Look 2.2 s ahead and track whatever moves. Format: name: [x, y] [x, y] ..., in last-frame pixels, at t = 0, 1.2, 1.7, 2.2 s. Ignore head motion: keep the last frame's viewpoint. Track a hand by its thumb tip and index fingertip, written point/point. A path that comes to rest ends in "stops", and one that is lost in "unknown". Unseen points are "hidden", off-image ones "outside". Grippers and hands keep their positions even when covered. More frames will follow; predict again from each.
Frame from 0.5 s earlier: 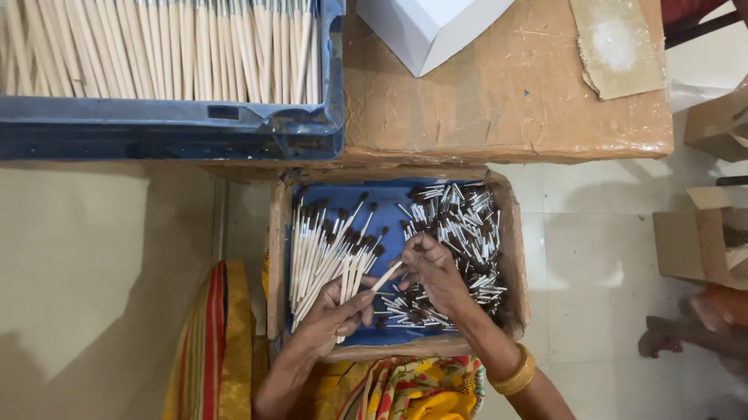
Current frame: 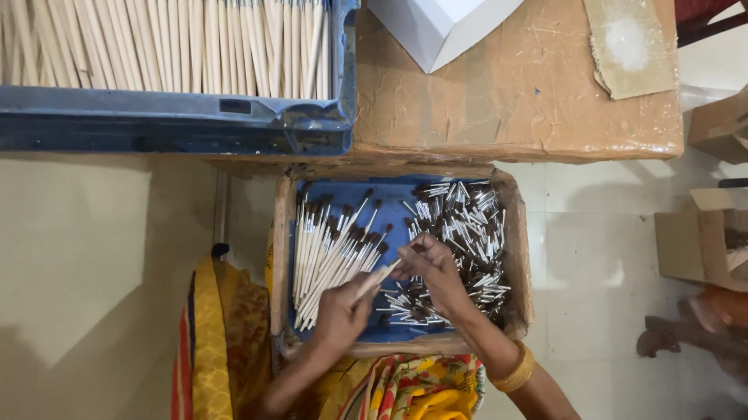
wooden-handled paintbrush: [382, 275] [368, 280] hidden hidden
small bunch of wooden handles: [363, 291] [326, 285] [354, 290] [374, 289]
left hand: [373, 291]/[380, 277] [336, 291]/[344, 282] [367, 283]/[381, 273] [375, 289]/[380, 271]
right hand: [403, 253]/[404, 256] [408, 208]/[409, 199] [410, 246]/[405, 245] [399, 254]/[399, 258]

